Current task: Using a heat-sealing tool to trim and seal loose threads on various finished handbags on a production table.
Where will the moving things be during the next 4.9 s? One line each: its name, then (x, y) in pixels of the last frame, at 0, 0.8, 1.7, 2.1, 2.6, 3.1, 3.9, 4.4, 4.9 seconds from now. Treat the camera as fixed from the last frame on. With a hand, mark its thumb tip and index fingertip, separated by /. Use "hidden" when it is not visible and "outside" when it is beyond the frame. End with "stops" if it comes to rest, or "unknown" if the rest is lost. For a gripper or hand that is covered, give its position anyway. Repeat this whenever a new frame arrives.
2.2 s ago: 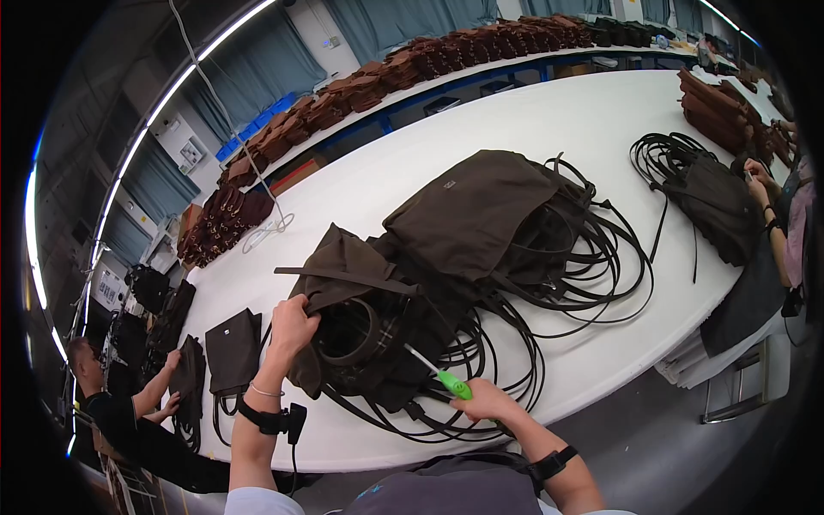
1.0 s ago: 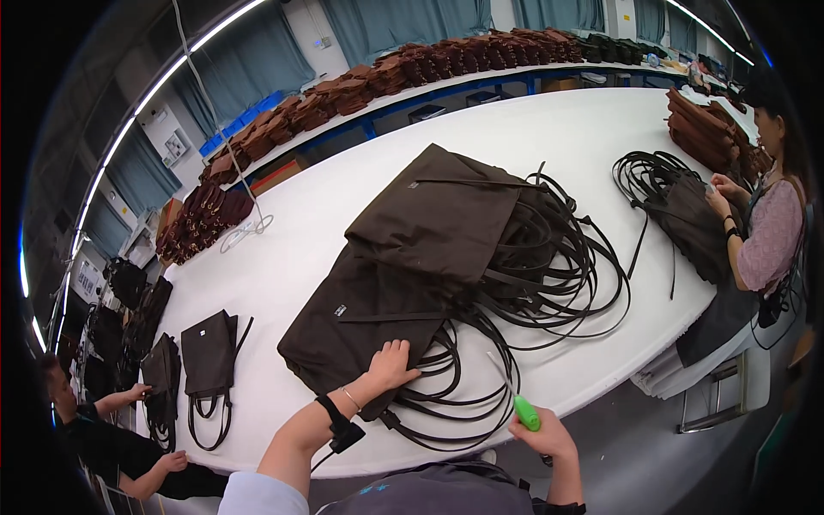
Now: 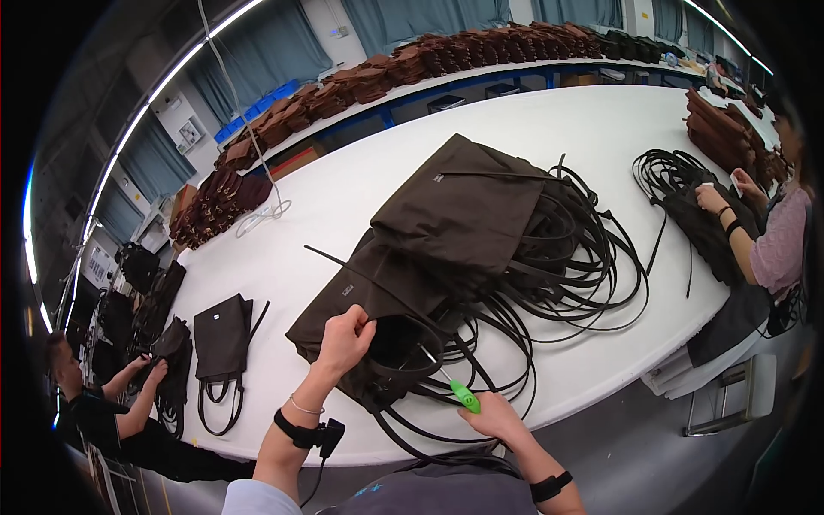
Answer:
green-handled tool with metal nozzle: (462, 394) (474, 400) (468, 424) (455, 407) (465, 422) (543, 359) (485, 418) (469, 411) (459, 412)
dark brown tote bag: (371, 319) (373, 317) (367, 332) (353, 348) (355, 344) (307, 253) (453, 208) stops
dark brown tote bag: hidden hidden hidden hidden hidden (374, 385) (358, 333) (352, 326) (355, 323)
left hand: (372, 322)/(361, 326) (410, 348)/(398, 332) (387, 372)/(381, 360) (352, 357)/(345, 343) (336, 351)/(329, 337) (229, 174)/(224, 154) (358, 341)/(359, 343) (389, 363)/(394, 354) (386, 355)/(382, 349)
right hand: (461, 414)/(467, 411) (477, 418)/(485, 412) (466, 441)/(477, 434) (451, 428)/(463, 425) (462, 443)/(472, 439) (515, 376)/(520, 371) (482, 432)/(497, 430) (468, 428)/(483, 423) unknown

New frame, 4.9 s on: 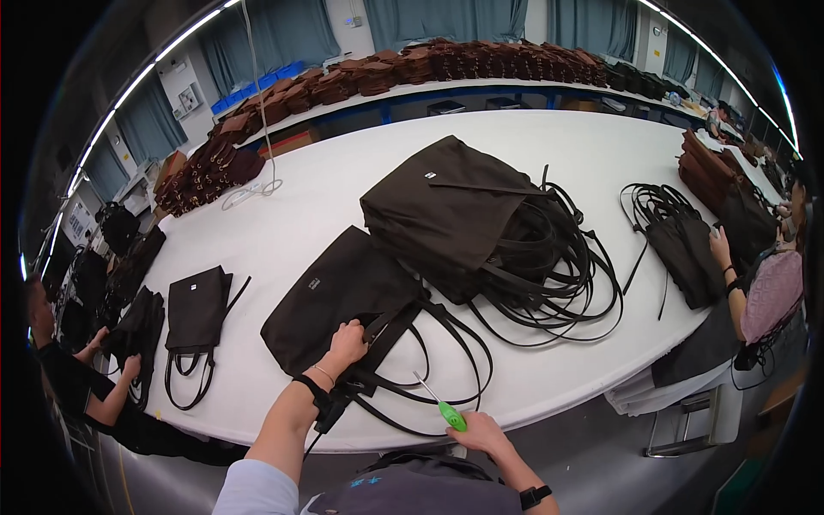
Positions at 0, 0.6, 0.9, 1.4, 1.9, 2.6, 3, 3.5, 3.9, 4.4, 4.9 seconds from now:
green-handled tool with metal nozzle: (434, 405) (421, 404) (415, 404) (406, 390) (418, 391) (503, 397) (498, 402) (495, 412) (530, 406) (605, 381) (594, 352)
dark brown tote bag: (341, 306) (340, 302) (340, 301) (349, 310) (350, 307) (334, 331) (323, 333) (271, 301) (343, 133) (544, 187) (569, 167)
left hand: (364, 344)/(361, 337) (328, 324)/(324, 323) (316, 317)/(308, 316) (296, 316)/(292, 310) (299, 308)/(295, 305) (302, 328)/(297, 325) (306, 336)/(301, 332) (205, 291)/(199, 292) (244, 147)/(243, 159) (481, 198)/(480, 198) (482, 189)/(478, 191)

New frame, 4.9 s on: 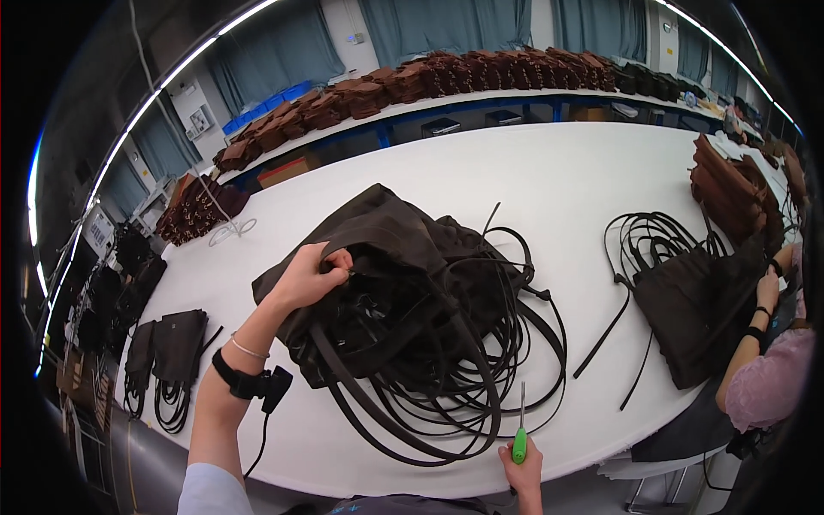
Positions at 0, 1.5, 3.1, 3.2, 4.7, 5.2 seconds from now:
green-handled tool with metal nozzle: (520, 443) (506, 436) (501, 432) (501, 432) hidden hidden
dark brown tote bag: (367, 277) (464, 266) (456, 260) (454, 260) (454, 273) (454, 273)
left hand: (341, 274)/(338, 275) (479, 254)/(476, 254) (477, 286)/(474, 285) (476, 286)/(473, 286) (349, 403)/(350, 392) (277, 397)/(266, 382)
right hand: (503, 450)/(511, 449) (494, 443)/(507, 440) (489, 442)/(505, 437) (488, 442)/(504, 437) (513, 445)/(528, 431) (442, 478)/(446, 473)

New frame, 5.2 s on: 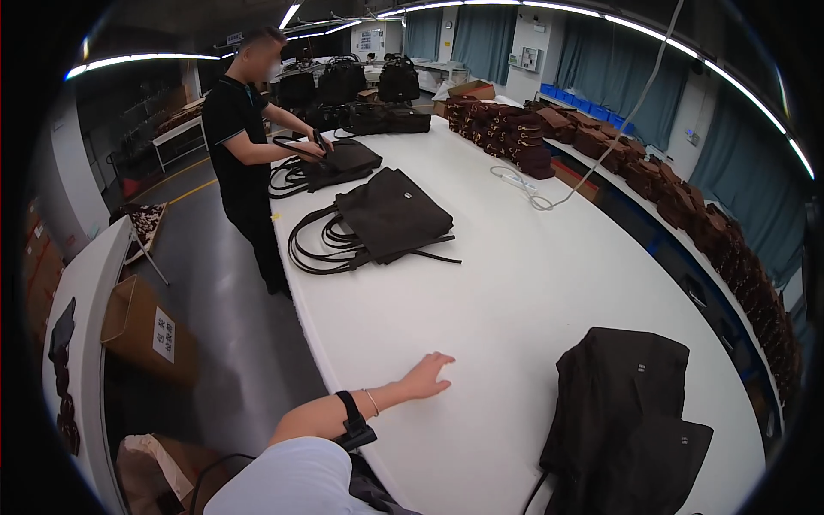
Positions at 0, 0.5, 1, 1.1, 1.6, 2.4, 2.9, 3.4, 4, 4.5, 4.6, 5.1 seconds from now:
green-handled tool with metal nozzle: hidden hidden hidden hidden (434, 509) (443, 504) (416, 474) (428, 445) (430, 456) (431, 449) (424, 442) (423, 430)
dark brown tote bag: (393, 214) (392, 218) (398, 223) (402, 238) (442, 327) (437, 323) (445, 332) (437, 325) (442, 322) (441, 324) (441, 328) (440, 332)
left hand: (445, 382)/(450, 360) (363, 274)/(351, 237) (392, 290)/(379, 256) (419, 311)/(403, 275) (421, 434)/(454, 424) (431, 360)/(428, 341) (422, 300)/(416, 304) (436, 329)/(427, 319) (427, 369)/(429, 342) (433, 341)/(435, 326) (431, 315)/(433, 304) (431, 289)/(432, 281)
right hand: outside (434, 507)/(438, 511) (422, 508)/(427, 505) (421, 506)/(426, 506) (427, 509)/(431, 511) (421, 496)/(434, 491) (398, 476)/(403, 475) (407, 449)/(410, 455) (410, 458)/(412, 462) (410, 453)/(412, 458) (405, 449)/(409, 454) (403, 441)/(410, 436)

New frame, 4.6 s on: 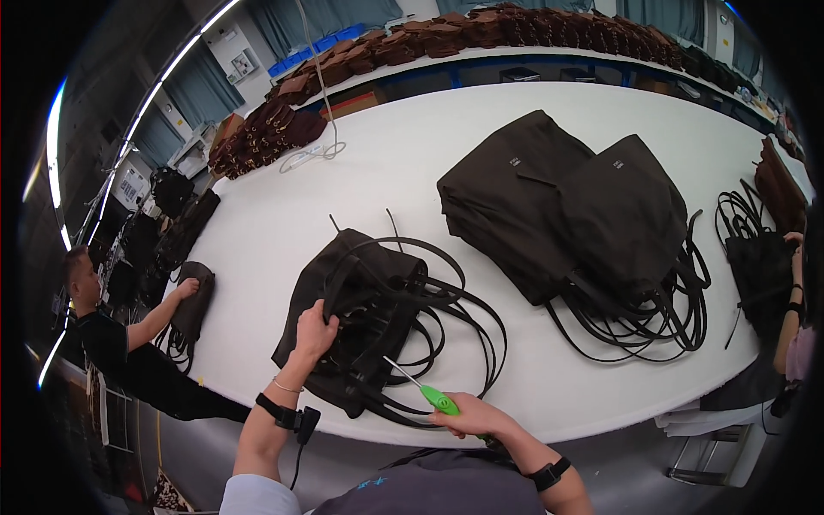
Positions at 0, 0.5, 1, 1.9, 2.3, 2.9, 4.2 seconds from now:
green-handled tool with metal nozzle: (436, 398) (419, 394) (434, 402) (553, 417) (521, 408) (430, 412) (416, 412)
dark brown tote bag: (354, 315) (352, 318) (344, 312) (566, 156) (546, 195) stops
dark brown tote bag: hidden hidden hidden (357, 345) (346, 324) (343, 312) (337, 311)
left hand: (336, 317)/(329, 308) (312, 302)/(307, 296) (302, 302)/(295, 297) (501, 212)/(492, 176) (383, 388)/(386, 375) (301, 320)/(293, 325) (325, 312)/(320, 299)
right hand: (430, 417)/(441, 416) (415, 417)/(420, 406) (432, 423)/(444, 417) (532, 443)/(526, 428) (504, 430)/(503, 423) (426, 431)/(439, 427) (414, 432)/(425, 423)

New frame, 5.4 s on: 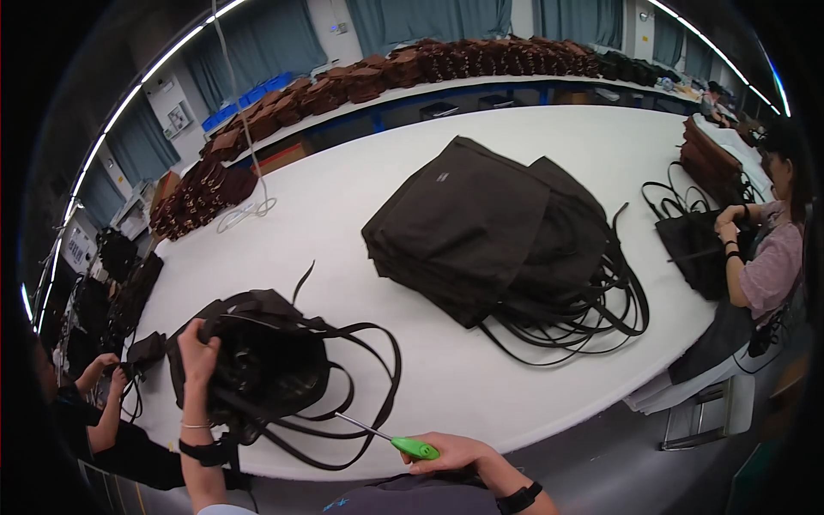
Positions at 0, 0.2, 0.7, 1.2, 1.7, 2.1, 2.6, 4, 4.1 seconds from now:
green-handled tool with metal nozzle: (411, 447) (487, 438) (555, 438) (575, 427) (579, 435) (592, 400) (595, 352) (641, 317) (643, 318)
dark brown tote bag: (457, 221) (457, 221) (457, 221) (470, 214) (485, 212) (529, 226) (476, 218) (613, 149) (620, 150)
dark brown tote bag: (257, 360) (225, 306) (486, 72) (593, 160) (593, 160) (593, 160) (593, 160) hidden hidden
left hand: (209, 340)/(206, 330) (155, 284)/(153, 267) (516, 23)/outside (585, 283)/(579, 260) (573, 222)/(572, 216) (542, 166)/(542, 170) (568, 267)/(571, 264) (608, 99)/(599, 101) (613, 116)/(603, 110)
right hand: (412, 473)/(411, 464) (478, 466)/(469, 456) (538, 462)/(537, 451) (558, 447)/(556, 438) (562, 452)/(559, 447) (575, 413)/(573, 408) (582, 365)/(583, 370) (636, 327)/(631, 330) (636, 328)/(631, 332)

